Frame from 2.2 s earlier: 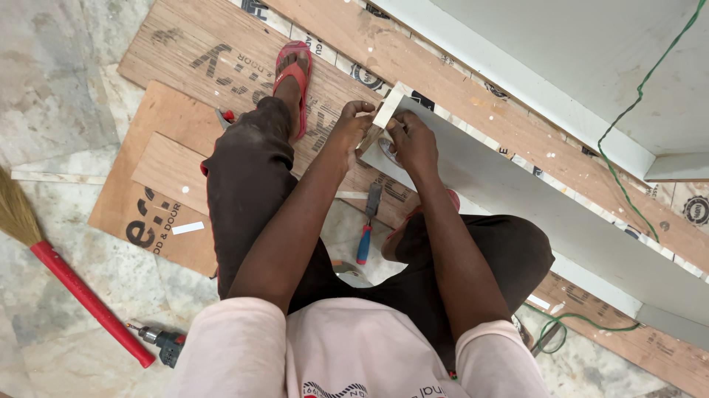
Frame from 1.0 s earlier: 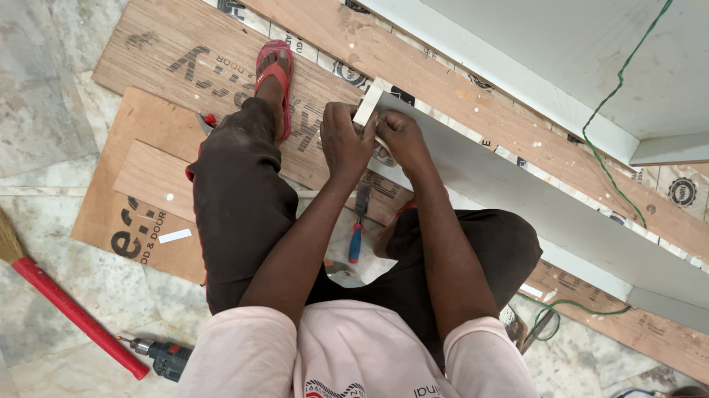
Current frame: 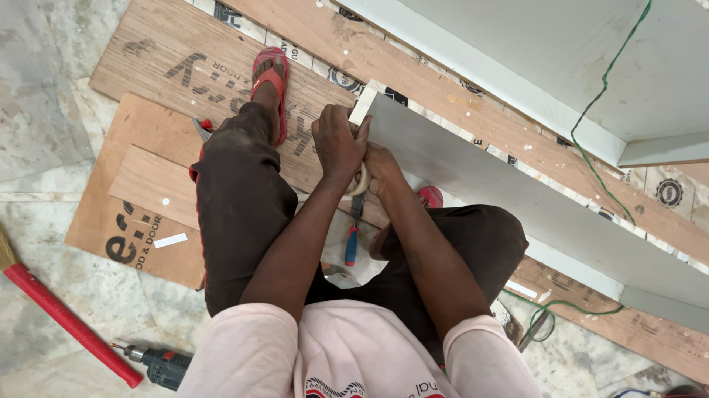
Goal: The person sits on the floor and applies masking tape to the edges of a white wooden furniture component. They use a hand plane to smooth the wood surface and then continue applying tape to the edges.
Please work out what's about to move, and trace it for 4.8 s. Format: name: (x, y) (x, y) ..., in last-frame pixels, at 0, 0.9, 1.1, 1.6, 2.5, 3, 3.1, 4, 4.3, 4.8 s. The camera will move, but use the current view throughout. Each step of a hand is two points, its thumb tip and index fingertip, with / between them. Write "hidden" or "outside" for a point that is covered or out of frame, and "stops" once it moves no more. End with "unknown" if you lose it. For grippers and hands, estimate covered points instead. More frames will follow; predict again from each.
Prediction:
roll of cream masking tape: (358, 179) (381, 139) (389, 126) (370, 124) (374, 122) (373, 122) (374, 123) (367, 135) (371, 131) (373, 131)
left hand: (370, 119)/(349, 117) (355, 129)/(342, 118) (328, 127)/(332, 106) (329, 109)/(338, 96) (317, 97)/(339, 95) (326, 99)/(345, 97) (325, 98)/(344, 97) (353, 87)/(350, 88) (364, 88)/(361, 77) (358, 83)/(359, 80)
right hand: (359, 144)/(353, 148) (371, 135)/(383, 125) (371, 130)/(391, 110) (355, 133)/(378, 106) (360, 131)/(381, 106) (357, 130)/(378, 108) (358, 130)/(379, 108) (353, 142)/(375, 116) stops

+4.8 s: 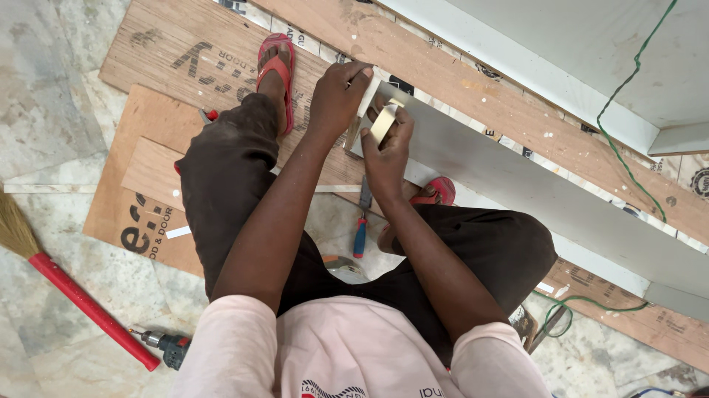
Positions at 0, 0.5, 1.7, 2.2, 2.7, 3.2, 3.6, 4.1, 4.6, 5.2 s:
left hand: (367, 72)/(368, 68) (369, 66)/(363, 79) (361, 105)/(351, 108) (368, 89)/(353, 97) (379, 52)/(372, 48) (373, 49)/(373, 52) (395, 68)/(381, 63) (397, 93)/(388, 88) (393, 65)/(386, 61) (408, 80)/(384, 67)
right hand: (365, 132)/(391, 107) (362, 136)/(384, 111) (375, 127)/(397, 105) (372, 125)/(393, 103) (377, 123)/(392, 107) (380, 119)/(391, 101) (385, 111)/(402, 90) (384, 111)/(403, 87) (377, 114)/(390, 97) (378, 113)/(390, 99)

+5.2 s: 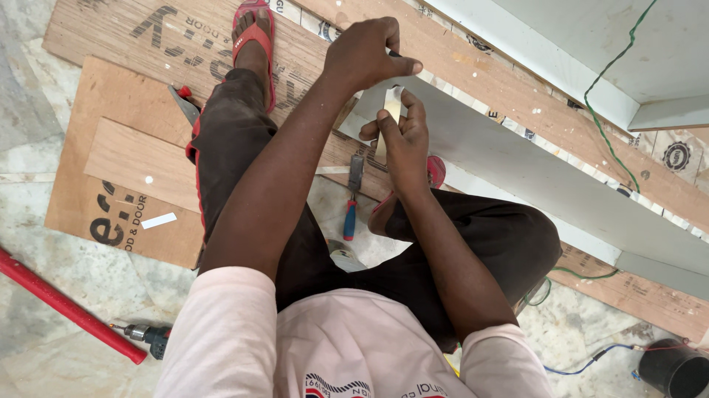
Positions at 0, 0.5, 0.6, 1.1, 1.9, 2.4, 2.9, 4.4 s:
left hand: (413, 70)/(385, 54) (402, 66)/(397, 57) (397, 64)/(396, 55) (397, 61)/(388, 54) (376, 12)/(350, 27) (406, 63)/(379, 43) (403, 45)/(376, 46) outside/(370, 0)

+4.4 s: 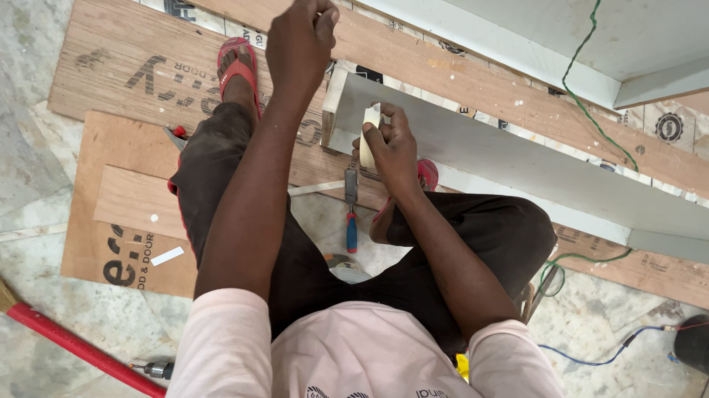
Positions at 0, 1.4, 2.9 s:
roll of cream masking tape: (370, 136) (491, 234) hidden
left hand: (335, 15)/(330, 21) (579, 164)/(553, 166) (477, 102)/(465, 96)
right hand: (366, 125)/(373, 107) (476, 251)/(482, 246) (430, 240)/(432, 235)

